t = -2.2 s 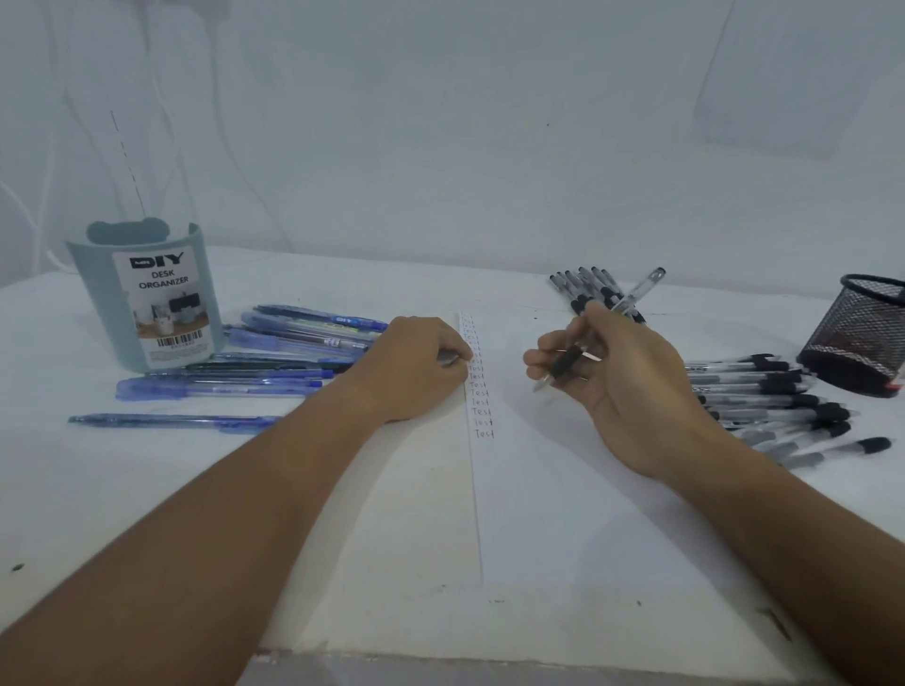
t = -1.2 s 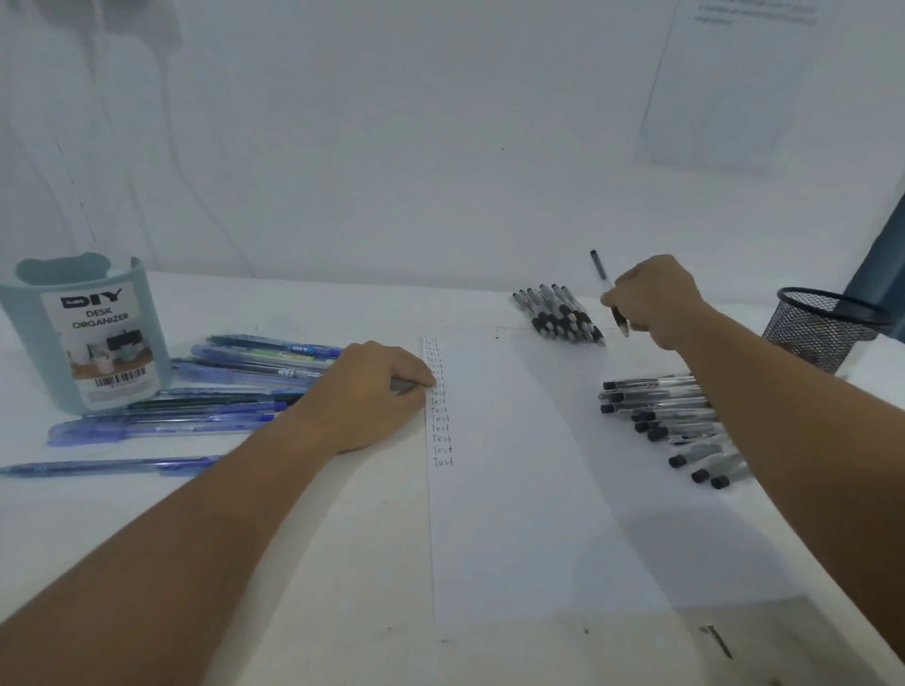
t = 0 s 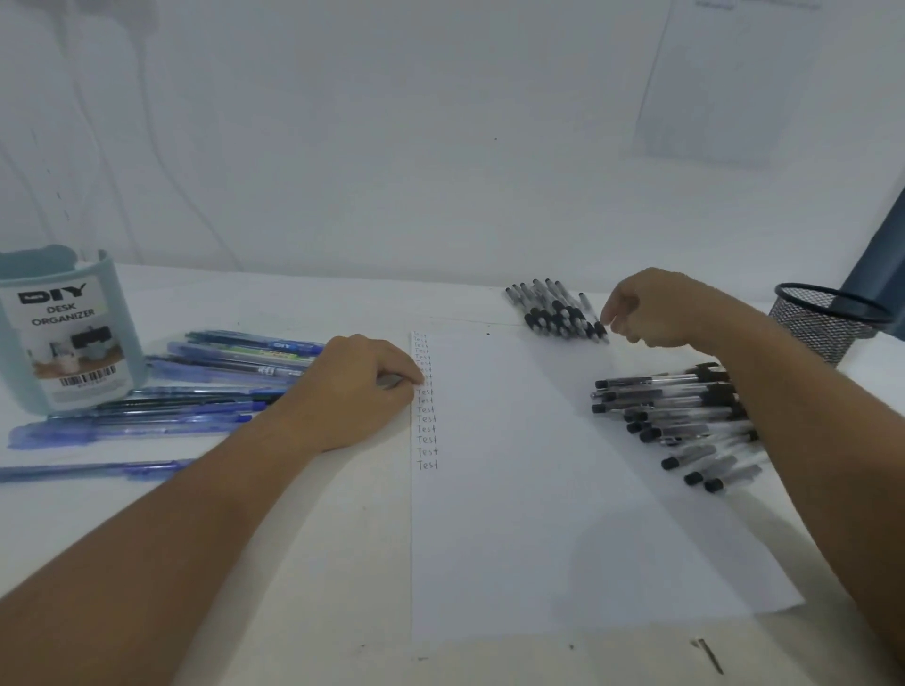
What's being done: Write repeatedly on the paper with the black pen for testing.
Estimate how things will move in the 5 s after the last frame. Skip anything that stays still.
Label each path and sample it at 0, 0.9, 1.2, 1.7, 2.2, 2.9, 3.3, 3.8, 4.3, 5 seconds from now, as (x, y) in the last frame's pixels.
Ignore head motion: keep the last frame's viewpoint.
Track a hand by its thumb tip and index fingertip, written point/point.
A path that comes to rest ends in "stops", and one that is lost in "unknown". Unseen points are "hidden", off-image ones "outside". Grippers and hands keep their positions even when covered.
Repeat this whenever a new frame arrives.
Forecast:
black pen with clear barrel: hidden (646, 337) (590, 301) (593, 322) (524, 350) (492, 389) (489, 391) (492, 387) (501, 386) (503, 385)
left hand: (405, 377)/(427, 374) (404, 378)/(424, 375) (403, 379)/(425, 375) (403, 379)/(425, 376) (403, 379)/(423, 376) (400, 378)/(420, 380) (401, 377)/(424, 376) (401, 377)/(420, 380) (396, 381)/(413, 397) (400, 377)/(423, 376)
right hand: (635, 321)/(606, 328) (643, 332)/(611, 338) (575, 276)/(574, 224) (573, 287)/(570, 247) (509, 314)/(516, 317) (439, 446)/(469, 405) (437, 442)/(467, 408) (443, 441)/(469, 407) (450, 443)/(476, 407) (452, 436)/(480, 406)

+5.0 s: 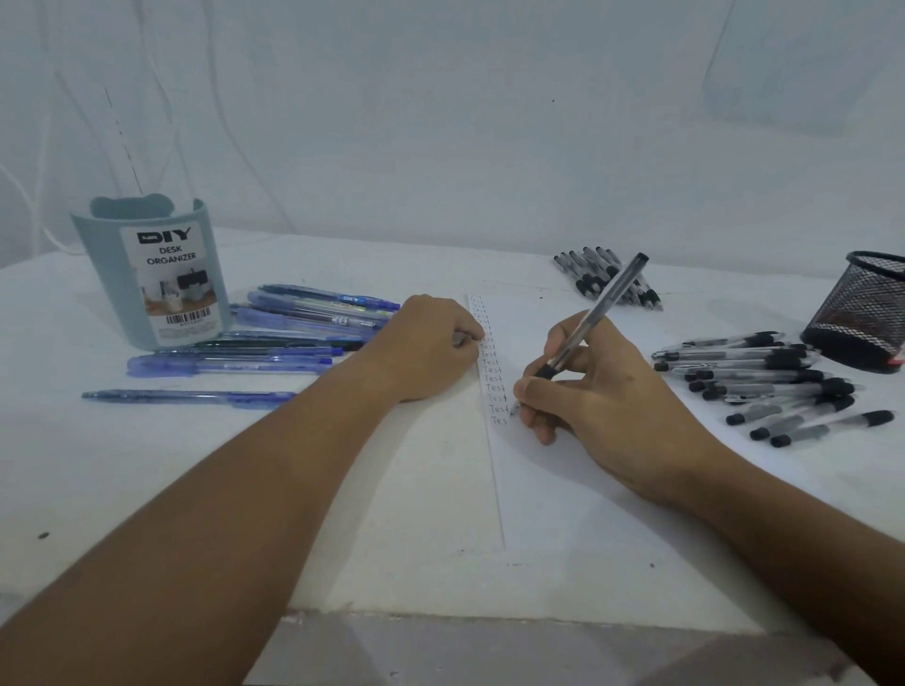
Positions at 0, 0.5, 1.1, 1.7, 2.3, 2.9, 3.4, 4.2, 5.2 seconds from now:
black pen with clear barrel: (581, 332) (594, 322) (601, 298) (670, 230) (648, 284) (651, 281) (651, 281) hidden hidden
black pen with clear barrel: hidden hidden hidden hidden hidden hidden (718, 344) (636, 246) (604, 294)
right hand: (524, 383)/(554, 354) (534, 360)/(563, 332) (592, 254)/(570, 271) (655, 244)/(657, 237) (663, 282)/(657, 279) (699, 322)/(673, 328) (716, 321)/(685, 337) (627, 234)/(620, 179) (614, 229)/(597, 261)

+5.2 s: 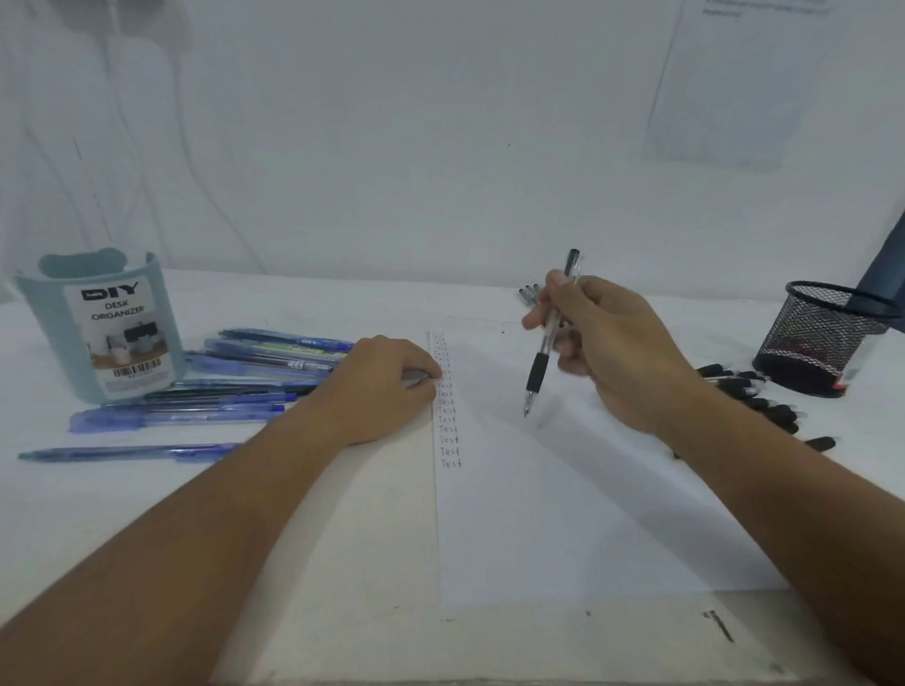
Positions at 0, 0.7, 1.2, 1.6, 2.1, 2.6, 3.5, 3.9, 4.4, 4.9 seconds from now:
black pen with clear barrel: (550, 332) (511, 383) (514, 384) (513, 387) (515, 386) (522, 384) (539, 334) (552, 337) (562, 349) (623, 274)
right hand: (555, 271)/(543, 301) (463, 439)/(485, 404) (462, 436)/(487, 407) (463, 438)/(485, 409) (465, 439)/(486, 407) (474, 437)/(494, 405) (499, 330)/(511, 350) (535, 294)/(523, 305) (542, 304)/(520, 324) (623, 289)/(622, 287)

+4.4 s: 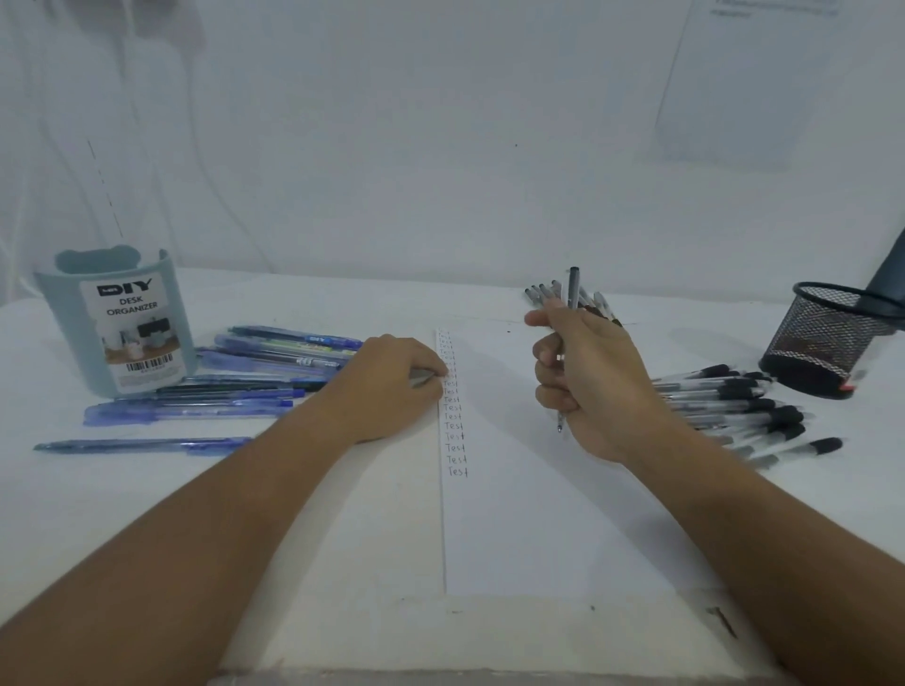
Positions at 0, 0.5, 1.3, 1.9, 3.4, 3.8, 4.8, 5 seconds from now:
black pen with clear barrel: (567, 348) (628, 275) (621, 319) (617, 314) hidden hidden hidden hidden
black pen with clear barrel: hidden hidden hidden hidden (599, 326) (615, 296) (537, 387) (529, 398)
right hand: (547, 303)/(526, 323) (628, 290)/(627, 287) (634, 314)/(631, 321) (657, 322)/(624, 332) (594, 320)/(567, 310) (611, 286)/(583, 229) (493, 406)/(509, 393) (477, 444)/(506, 405)

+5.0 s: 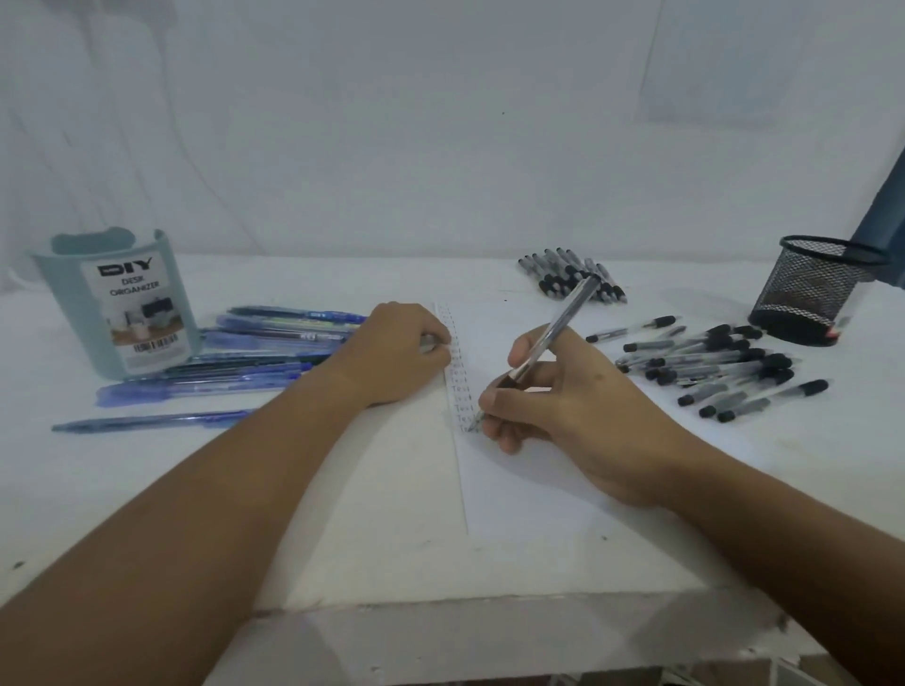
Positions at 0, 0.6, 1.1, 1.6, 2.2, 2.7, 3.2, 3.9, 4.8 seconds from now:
black pen with clear barrel: (534, 354) (530, 354) (529, 358) (533, 354) (550, 351) (542, 356) (554, 299) (573, 305) (638, 269)
right hand: (487, 401)/(512, 362) (484, 407)/(510, 373) (481, 407)/(507, 374) (485, 408)/(509, 375) (499, 407)/(526, 368) (496, 410)/(521, 372) (526, 268)/(532, 307) (556, 266)/(546, 290) (627, 274)/(656, 281)

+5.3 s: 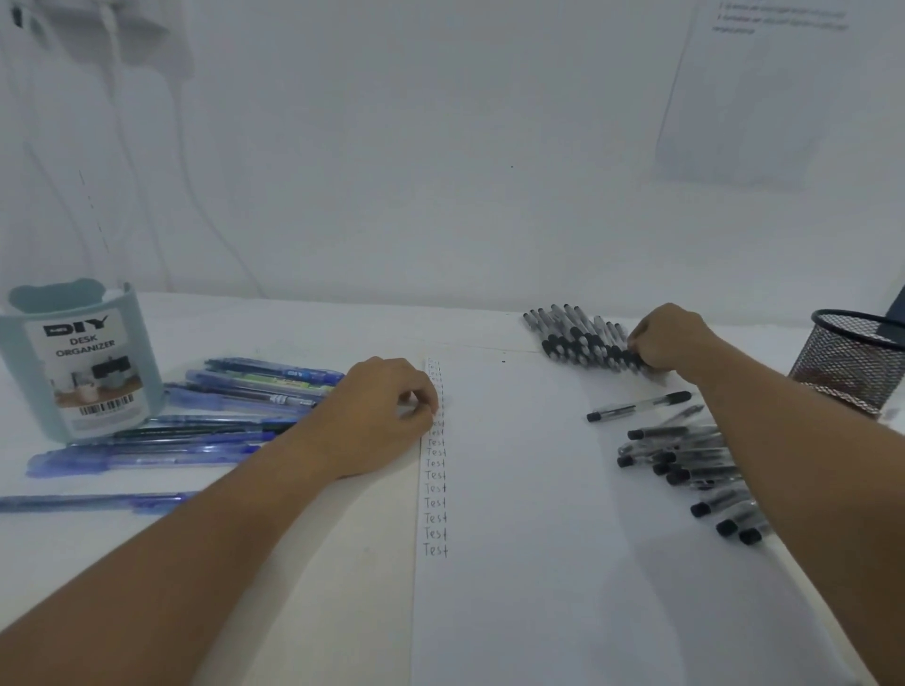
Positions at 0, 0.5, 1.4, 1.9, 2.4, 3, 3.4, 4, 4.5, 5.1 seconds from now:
black pen with clear barrel: (641, 406) (641, 406) (634, 313) (613, 348) (572, 373) (505, 478) (491, 483) (491, 483) (493, 485) (517, 483)
right hand: (651, 347)/(644, 347) (666, 349)/(640, 353) (625, 299)/(638, 247) (610, 327)/(620, 271) (546, 344)/(544, 368) (455, 518)/(476, 490) (448, 521)/(468, 499) (444, 521)/(464, 504) (452, 523)/(470, 506) (469, 517)/(489, 498)

